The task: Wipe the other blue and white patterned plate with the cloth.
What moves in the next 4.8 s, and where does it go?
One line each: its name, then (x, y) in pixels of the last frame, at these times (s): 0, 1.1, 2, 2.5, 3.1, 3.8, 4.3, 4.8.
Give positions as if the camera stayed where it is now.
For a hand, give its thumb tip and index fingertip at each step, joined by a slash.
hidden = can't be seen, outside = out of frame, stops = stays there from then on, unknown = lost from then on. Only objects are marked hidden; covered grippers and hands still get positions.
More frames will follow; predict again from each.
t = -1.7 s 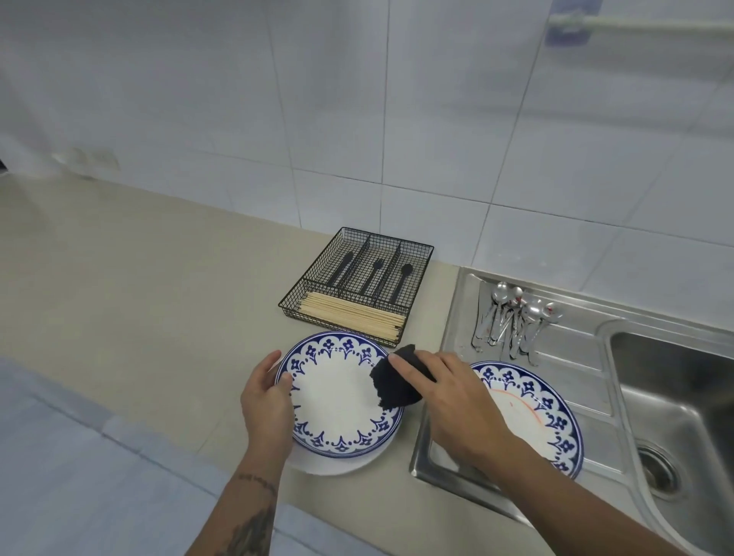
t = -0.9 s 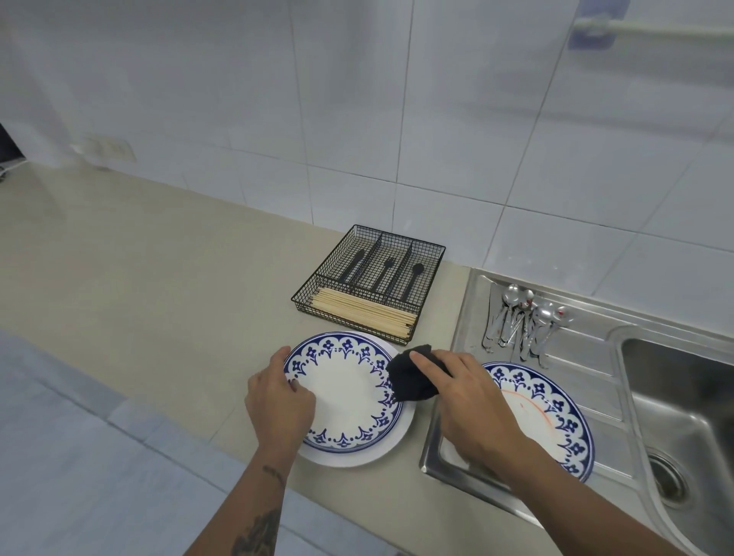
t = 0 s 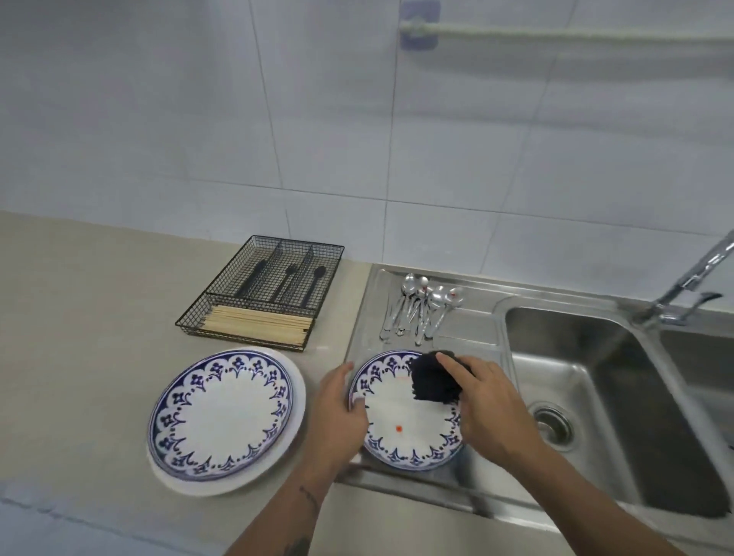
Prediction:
blue and white patterned plate: (407, 410) (582, 353) (661, 316) (659, 319) (600, 349) (569, 354) (581, 350) (575, 340)
black cloth: (434, 377) (569, 395) (612, 369) (611, 364) (597, 335) (577, 372) (580, 358) (592, 348)
left hand: (360, 397)/(354, 362) (525, 345)/(517, 296) (605, 311)/(617, 266) (605, 305)/(617, 265) (551, 315)/(538, 289) (528, 321)/(520, 295) (536, 317)/(529, 295) (533, 310)/(531, 283)
right hand: (461, 401)/(442, 349) (599, 427)/(572, 381) (628, 397)/(614, 359) (634, 396)/(617, 350) (609, 357)/(613, 317) (594, 392)/(590, 353) (587, 390)/(586, 342) (589, 376)/(602, 337)

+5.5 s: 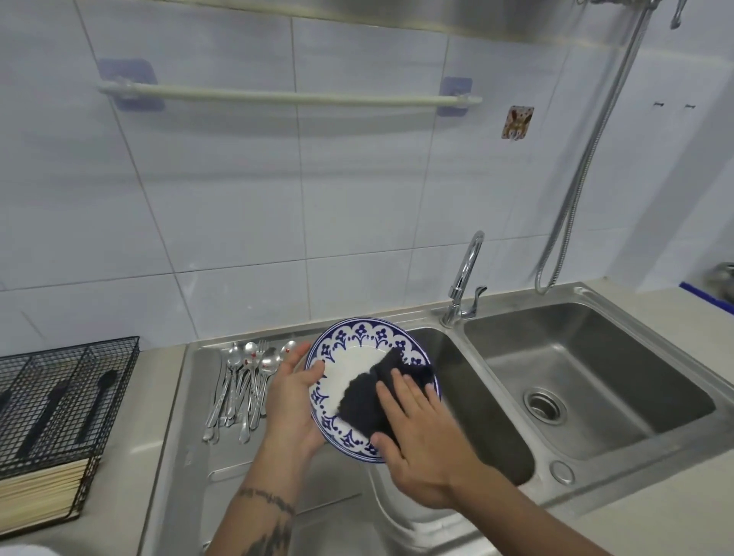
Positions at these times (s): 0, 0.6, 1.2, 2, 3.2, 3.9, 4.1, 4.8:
blue and white patterned plate: (369, 387) (364, 379) (374, 366) (374, 376) (396, 400) (387, 362) (392, 347) (398, 347)
black cloth: (373, 397) (388, 367) (359, 398) (388, 394) (402, 338) (428, 346) (437, 349) (365, 331)
left hand: (326, 368)/(317, 342) (326, 360)/(316, 334) (332, 352)/(326, 331) (330, 386)/(328, 337) (364, 344)/(367, 324) (338, 339)/(337, 323) (343, 330)/(341, 317) (347, 335)/(343, 308)
right hand: (377, 429)/(379, 376) (395, 399)/(393, 353) (356, 444)/(351, 385) (428, 425)/(405, 401) (406, 357)/(409, 305) (434, 355)/(445, 318) (435, 372)/(449, 333) (378, 358)/(368, 317)

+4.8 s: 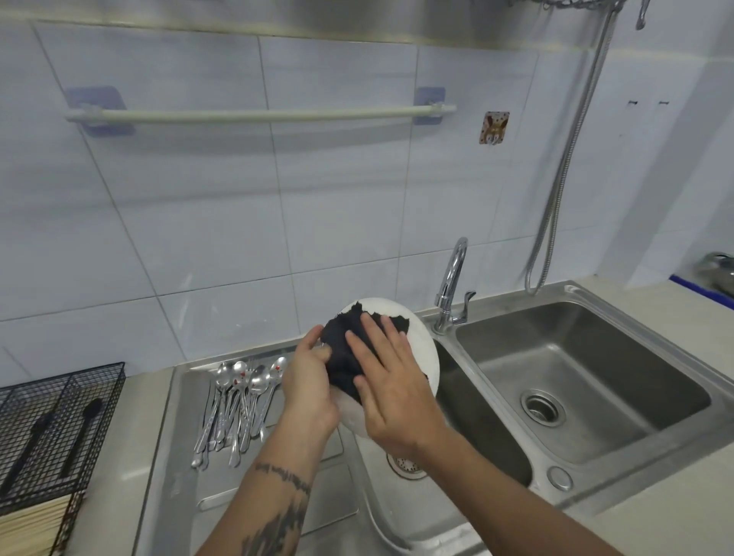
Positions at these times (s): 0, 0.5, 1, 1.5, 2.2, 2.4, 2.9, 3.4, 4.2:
blue and white patterned plate: (384, 361) (358, 381) (370, 341) (380, 356) (361, 366) (360, 351) (365, 387) (352, 417) (355, 382)
black cloth: (347, 347) (360, 318) (416, 365) (362, 344) (409, 345) (407, 353) (402, 331) (367, 369) (362, 415)
left hand: (332, 351)/(326, 324) (328, 342)/(321, 314) (318, 333)/(318, 323) (339, 339)/(342, 328) (312, 337)/(311, 325) (308, 340)/(309, 327) (331, 345)/(317, 326) (341, 374)/(334, 338) (327, 372)/(314, 344)
right hand: (362, 375)/(350, 332) (382, 337)/(366, 305) (418, 385)/(424, 342) (382, 372)/(365, 331) (426, 355)/(409, 315) (422, 378)/(414, 336) (422, 355)/(416, 314) (379, 372)/(369, 336) (379, 418)/(377, 406)

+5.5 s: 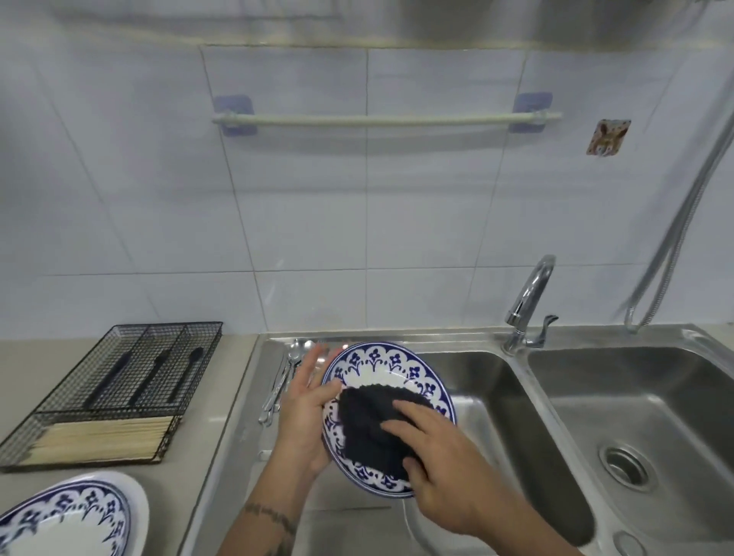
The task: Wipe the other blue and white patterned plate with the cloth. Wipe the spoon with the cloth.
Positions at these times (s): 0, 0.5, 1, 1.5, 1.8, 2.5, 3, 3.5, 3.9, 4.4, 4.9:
blue and white patterned plate: (63, 530) (63, 530) (63, 530) (63, 530) (63, 530) (63, 530) (63, 530) outside outside outside outside
blue and white patterned plate: (384, 413) (328, 420) (137, 494) outside outside outside outside outside outside outside outside
large white plate: (135, 510) (135, 510) (135, 510) (135, 510) (135, 510) (135, 510) (135, 510) outside outside outside outside
black cloth: (374, 426) (315, 427) (221, 447) (198, 473) (199, 478) (274, 481) (299, 489) stops
left hand: (344, 385)/(329, 343) (277, 396)/(268, 364) (53, 494)/(36, 461) outside outside outside outside outside outside outside outside
right hand: (406, 456)/(381, 414) (356, 435)/(330, 426) (229, 462)/(201, 452) (171, 496)/(151, 483) (171, 501)/(155, 484) (246, 506)/(252, 481) (111, 495)/(112, 474) (112, 516)/(99, 490) (41, 492)/(41, 462) outside outside

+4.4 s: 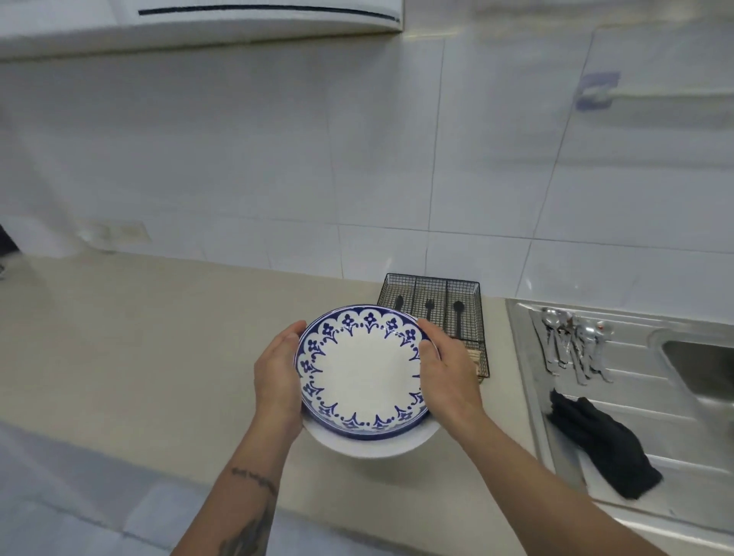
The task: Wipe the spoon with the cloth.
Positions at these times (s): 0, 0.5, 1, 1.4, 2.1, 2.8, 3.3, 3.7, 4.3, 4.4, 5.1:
blue and white patterned plate: (365, 434) (280, 363) (300, 336) (313, 327) (318, 326) (310, 311) stops
blue and white patterned plate: (364, 369) (295, 321) (315, 304) (327, 298) (331, 296) (327, 287) stops
large white plate: (370, 447) (300, 390) (310, 363) (321, 351) (325, 347) (313, 313) stops
black cloth: (604, 444) (604, 444) (604, 444) (604, 444) (604, 444) (604, 444) (604, 444) (604, 444) (561, 428) (555, 426) (639, 400)
left hand: (304, 334)/(313, 323) (253, 294)/(263, 284) (284, 284)/(292, 275) (299, 277)/(307, 268) (303, 269)/(311, 264) (325, 282)/(333, 275) (447, 373)/(465, 370) (546, 403)/(568, 399) (563, 371)/(578, 364) (561, 370)/(578, 362) (625, 364)/(615, 352)
right hand: (429, 339)/(418, 317) (340, 302)/(343, 291) (349, 288)/(344, 280) (356, 282)/(352, 277) (355, 281)/(353, 276) (386, 328)/(397, 311) (572, 450)/(567, 423) (656, 481)/(639, 435) (603, 446)/(589, 403) (596, 446)/(585, 409) (688, 390)/(678, 375)

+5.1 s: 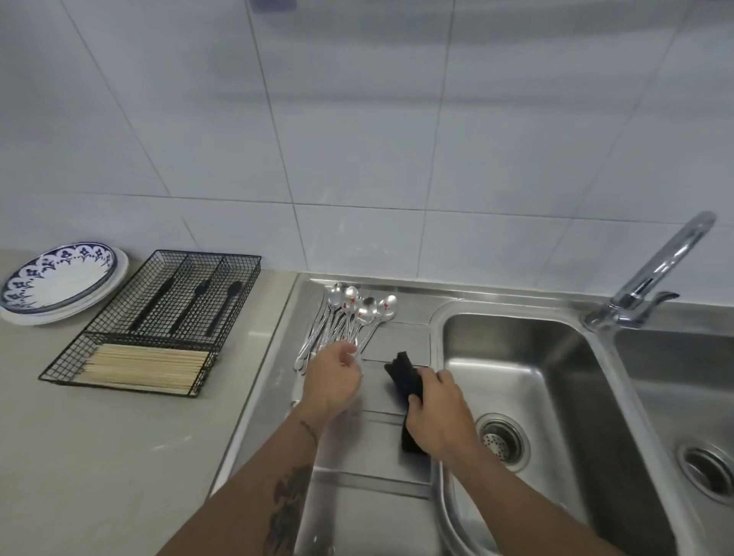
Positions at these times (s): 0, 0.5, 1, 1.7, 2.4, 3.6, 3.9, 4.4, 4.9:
black cloth: (405, 387) (401, 382) (406, 380) (431, 388) (416, 395) (431, 371) (410, 383) (411, 373) (409, 384)
metal spoon: (378, 322) (380, 319) (395, 337) (393, 363) (380, 398) (407, 395) (382, 384) (375, 383) (378, 390)
left hand: (356, 363)/(356, 346) (370, 349)/(367, 325) (369, 356)/(369, 330) (362, 376)/(368, 346) (363, 404)/(369, 361) (380, 399)/(395, 353) (373, 382)/(384, 335) (359, 381)/(366, 355) (375, 390)/(375, 367)
right hand: (412, 391)/(416, 370) (412, 390)/(404, 351) (417, 411)/(407, 362) (443, 407)/(430, 367) (434, 461)/(421, 393) (456, 405)/(451, 351) (431, 438)/(419, 376) (442, 429)/(424, 365) (434, 436)/(423, 371)

